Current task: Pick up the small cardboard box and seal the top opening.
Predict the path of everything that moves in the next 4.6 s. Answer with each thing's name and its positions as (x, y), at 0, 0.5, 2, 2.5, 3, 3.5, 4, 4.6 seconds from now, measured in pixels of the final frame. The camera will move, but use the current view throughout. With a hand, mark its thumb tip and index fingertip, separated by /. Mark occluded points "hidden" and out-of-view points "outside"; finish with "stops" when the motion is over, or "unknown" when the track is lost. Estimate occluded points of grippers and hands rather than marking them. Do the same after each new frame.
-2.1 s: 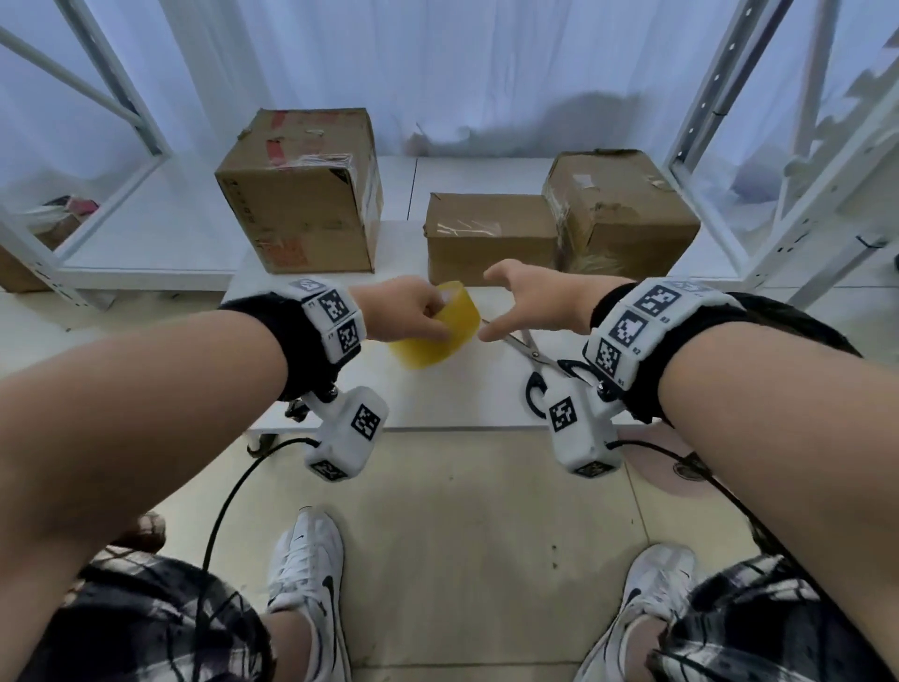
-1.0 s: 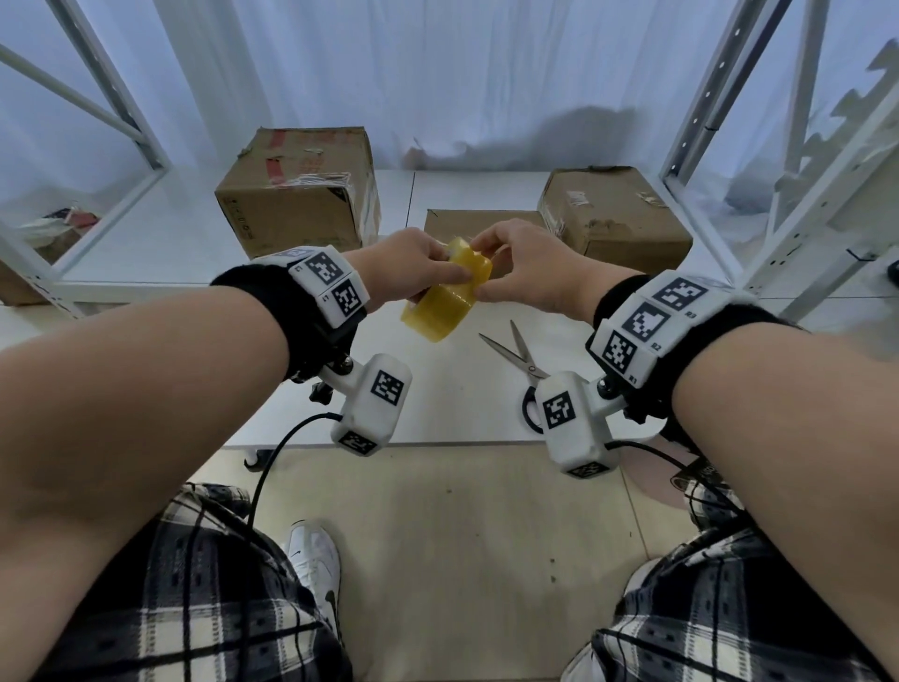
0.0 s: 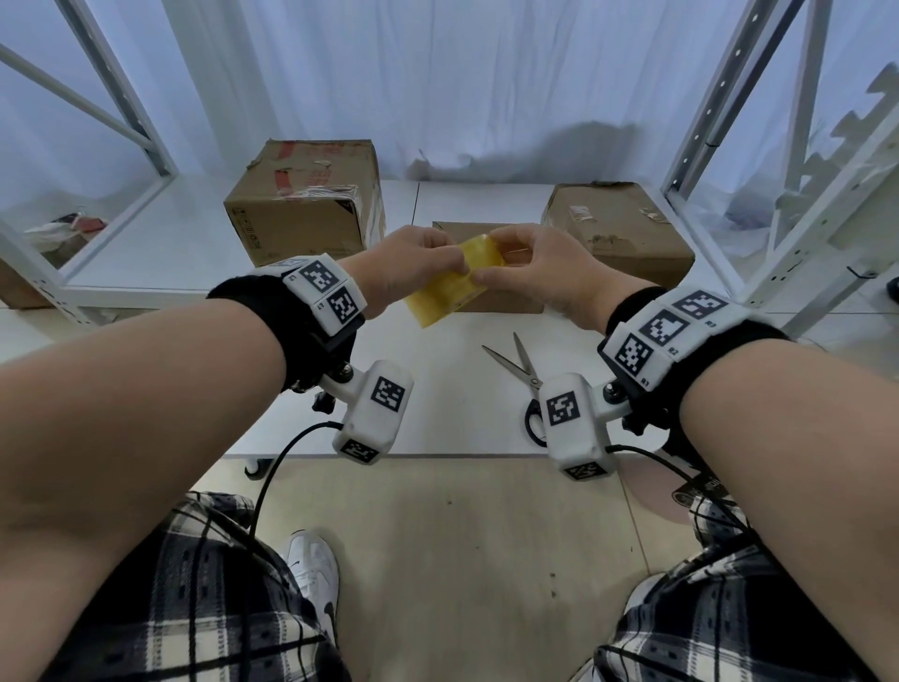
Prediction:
yellow packing tape roll: (455, 281) (460, 279) (465, 267) (462, 267) (453, 279) (485, 290) stops
left hand: (465, 268)/(464, 274) (472, 274)/(468, 276) (492, 257)/(477, 265) (485, 257)/(469, 267) (470, 266)/(460, 272) (511, 298)/(511, 239) (505, 285)/(488, 248) (513, 287)/(508, 240)
right hand: (468, 275)/(487, 243) (480, 277)/(508, 244) (455, 282)/(495, 222) (456, 274)/(495, 223) (468, 287)/(490, 204) (507, 293)/(505, 251) (504, 295)/(500, 262) (508, 296)/(502, 261)

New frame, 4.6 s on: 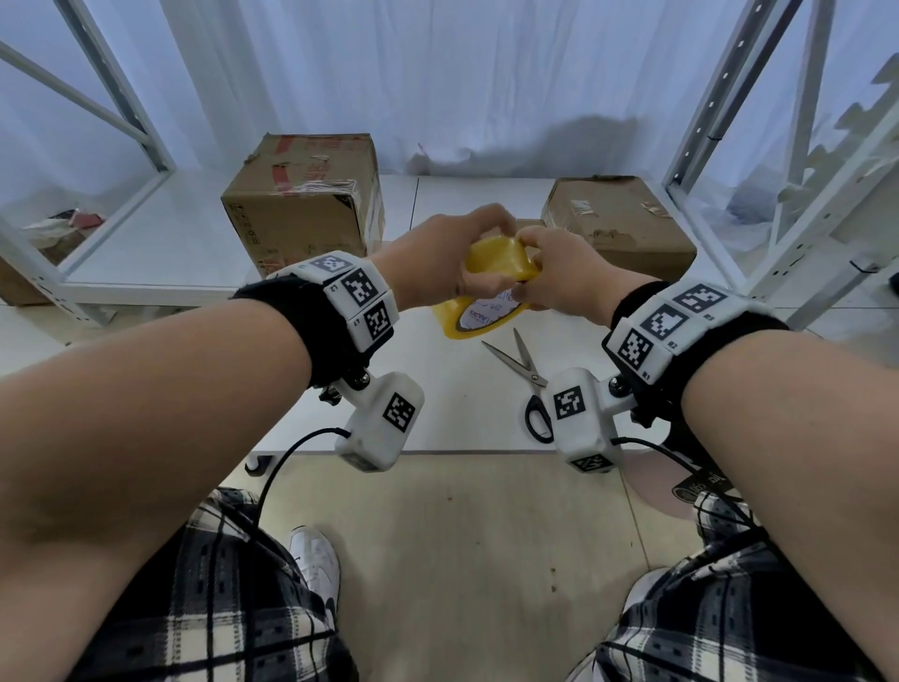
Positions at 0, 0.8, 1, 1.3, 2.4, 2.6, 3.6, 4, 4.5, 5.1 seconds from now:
yellow packing tape roll: (486, 287) (469, 271) (463, 276) (473, 278) (464, 278) (469, 275) (461, 267) (456, 254) (459, 251) (464, 257)
left hand: (513, 283)/(509, 235) (490, 248)/(472, 258) (489, 251)/(470, 259) (495, 251)/(479, 259) (480, 225)/(469, 244) (493, 245)/(477, 235) (495, 273)/(477, 220) (484, 257)/(467, 202) (489, 271)/(477, 216) (493, 277)/(478, 224)
right hand: (509, 291)/(502, 257) (512, 250)/(486, 213) (492, 237)/(481, 223) (501, 220)/(500, 225) (488, 225)/(490, 229) (502, 217)/(501, 226) (514, 223)/(521, 229) (480, 240)/(501, 222) (469, 260)/(500, 221) (474, 269)/(502, 236)

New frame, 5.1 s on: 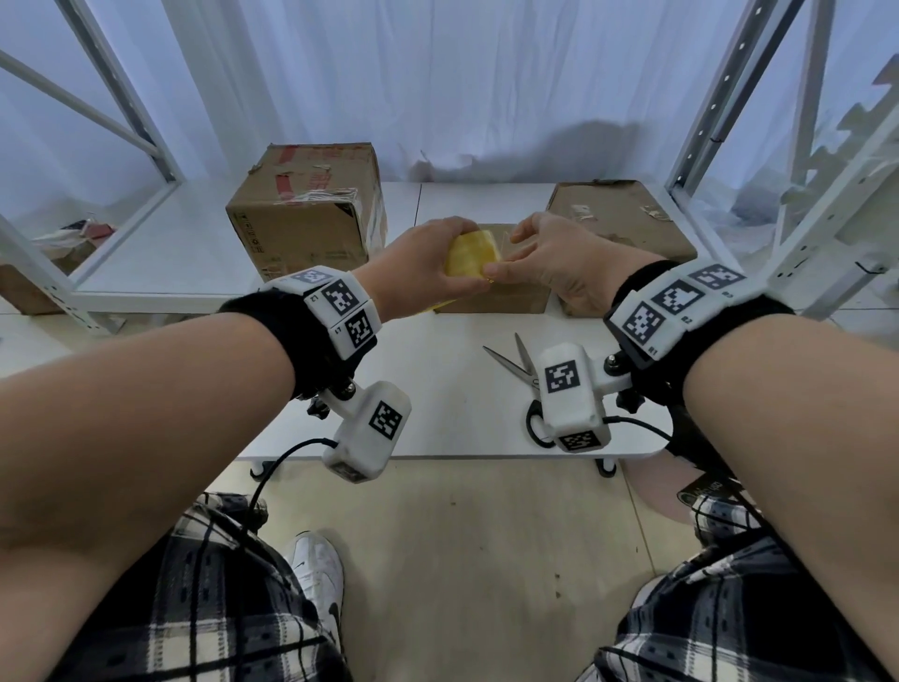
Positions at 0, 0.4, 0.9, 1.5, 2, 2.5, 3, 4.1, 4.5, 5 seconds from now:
yellow packing tape roll: (462, 263) (459, 270) (456, 268) (460, 271) (456, 271) (461, 275) (454, 277) (452, 270) (444, 290) (402, 270)
left hand: (491, 283)/(477, 230) (487, 282)/(473, 226) (484, 275)/(472, 223) (487, 270)/(473, 221) (481, 283)/(472, 227) (486, 285)/(477, 230) (477, 295)/(475, 240) (470, 291)/(466, 237) (470, 287)/(459, 243) (426, 284)/(417, 233)
right hand: (472, 275)/(500, 242) (504, 272)/(509, 245) (498, 277)/(506, 242) (489, 278)/(508, 242) (514, 273)/(511, 248) (511, 271)/(513, 253) (513, 268)/(504, 262) (498, 255)/(504, 249) (510, 247)/(515, 243) (494, 242)/(494, 239)

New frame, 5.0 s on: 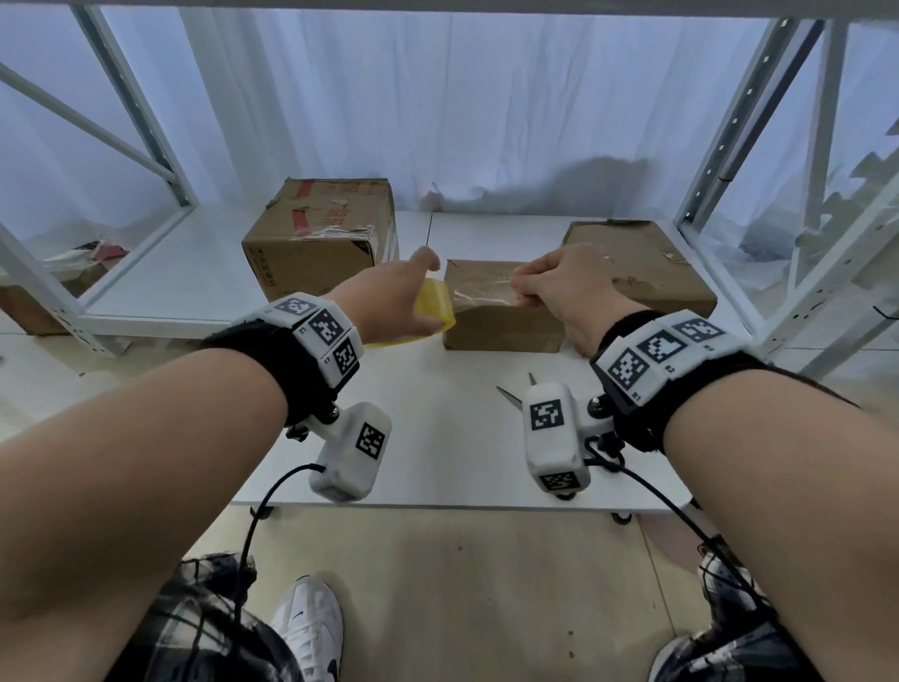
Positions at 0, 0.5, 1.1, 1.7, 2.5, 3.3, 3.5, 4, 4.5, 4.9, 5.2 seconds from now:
yellow packing tape roll: (417, 311) (406, 303) (424, 301) (425, 318) (427, 332) (424, 329) (424, 329) (427, 328) (422, 328) (413, 342) (413, 352)
left hand: (442, 326)/(433, 273) (440, 305)/(438, 265) (452, 304)/(462, 282) (458, 311)/(469, 290) (462, 315)/(473, 298) (460, 314)/(474, 291) (461, 313)/(474, 290) (462, 315)/(473, 290) (453, 321)/(446, 287) (452, 334)/(448, 300) (446, 345)/(443, 311)
right hand: (512, 284)/(512, 281) (497, 282)/(497, 280) (514, 290)/(506, 296) (521, 288)/(527, 277) (503, 324)/(517, 329) (471, 399)/(492, 382) (469, 397)/(489, 372) (485, 334)/(480, 282) (488, 346)/(478, 286) (462, 348)/(454, 290) (460, 353)/(452, 294)

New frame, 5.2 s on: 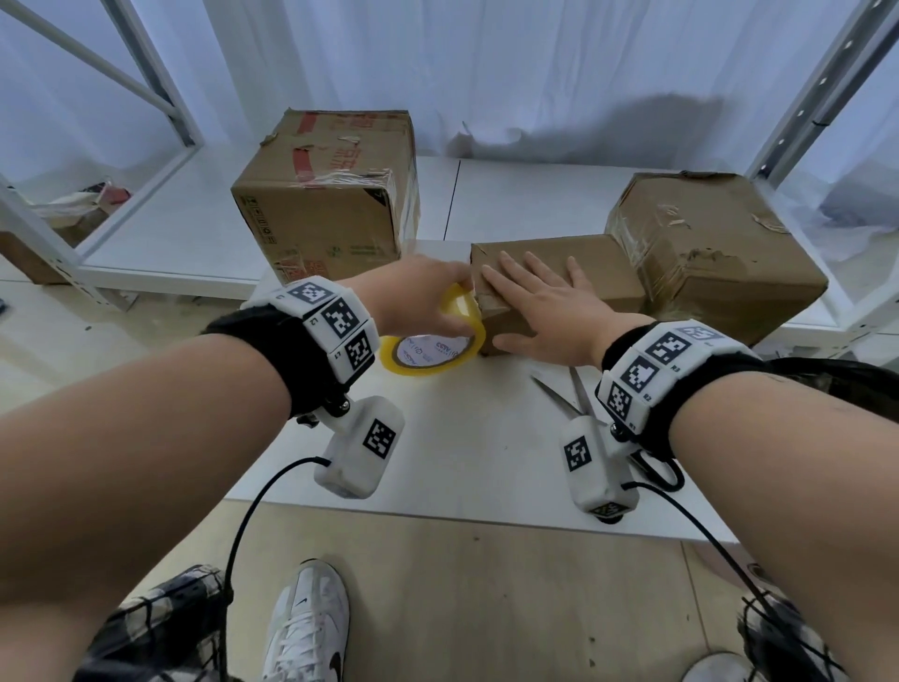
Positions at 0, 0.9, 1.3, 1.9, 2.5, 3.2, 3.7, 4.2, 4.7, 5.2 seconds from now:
yellow packing tape roll: (434, 335) (426, 334) (437, 344) (448, 383) (443, 384) (461, 377) (458, 354) (449, 360) (440, 370) (438, 369)
black-handled scissors: (587, 418) (587, 418) (587, 418) (612, 480) (598, 471) (654, 428) (558, 250) (504, 251) (506, 251) (628, 387)
small cardboard box: (558, 291) (558, 291) (550, 289) (521, 289) (521, 289) (521, 289) (524, 269) (522, 262) (521, 264) (526, 276)
left hand: (474, 329)/(472, 284) (471, 331)/(460, 288) (482, 332)/(471, 284) (495, 362)/(482, 325) (482, 365)/(484, 313) (497, 356)/(507, 311) (492, 342)/(505, 290) (484, 337)/(473, 298) (479, 349)/(486, 298) (477, 347)/(486, 297)
right hand: (491, 337)/(484, 263) (471, 288)/(490, 249) (503, 283)/(500, 252) (597, 452)/(615, 427) (601, 463)/(612, 420) (627, 425)/(647, 382) (523, 295)/(536, 264) (485, 294)/(512, 254) (488, 293)/(514, 252) (552, 330)/(575, 374)

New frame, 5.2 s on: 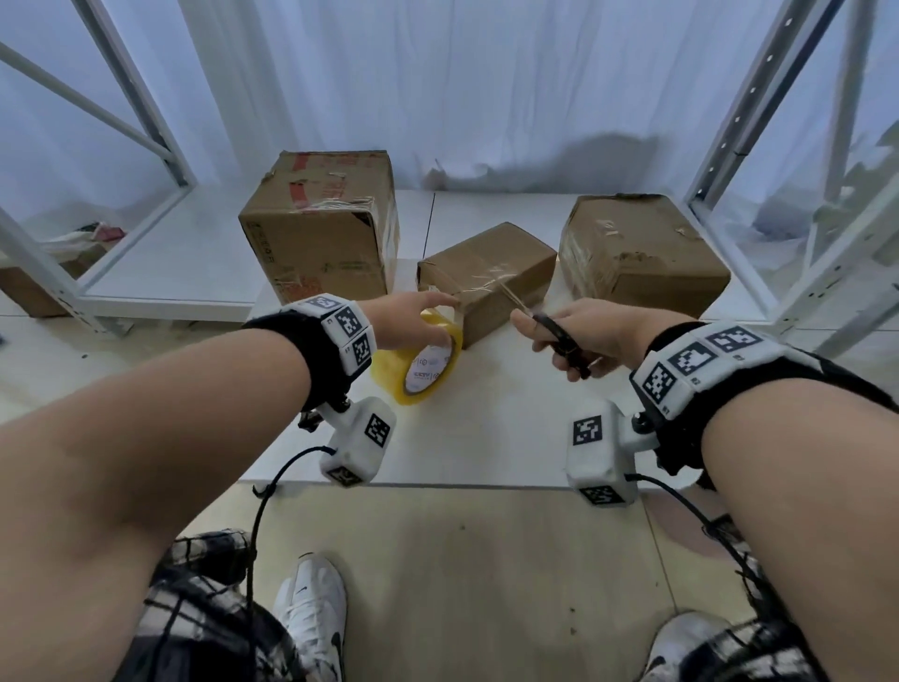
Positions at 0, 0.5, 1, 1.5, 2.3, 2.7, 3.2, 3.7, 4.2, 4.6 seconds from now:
yellow packing tape roll: (419, 360) (415, 361) (415, 359) (410, 357) (408, 366) (398, 372) (402, 346) (394, 339) (409, 343) (407, 365)
black-handled scissors: (538, 321) (509, 353) (490, 338) (492, 341) (507, 347) (549, 371) (507, 366) stops
small cardboard box: (487, 280) (487, 280) (487, 280) (487, 280) (477, 279) (471, 279) (471, 279) (469, 276) stops
left hand: (451, 338)/(457, 299) (447, 346)/(453, 302) (448, 343)/(454, 302) (443, 339)/(453, 303) (443, 354)/(465, 304) (433, 362)/(440, 315) (449, 359)/(438, 321) (441, 328)/(426, 305) (440, 333)/(442, 328) (456, 308)/(447, 304)
right hand: (507, 315)/(532, 356) (480, 354)/(516, 386) (463, 350)/(502, 370) (459, 350)/(504, 374) (476, 362)/(525, 383) (541, 403)/(590, 389) (499, 293)/(494, 299) (455, 304)/(457, 283) (457, 299)/(457, 286) (500, 299)/(470, 275)

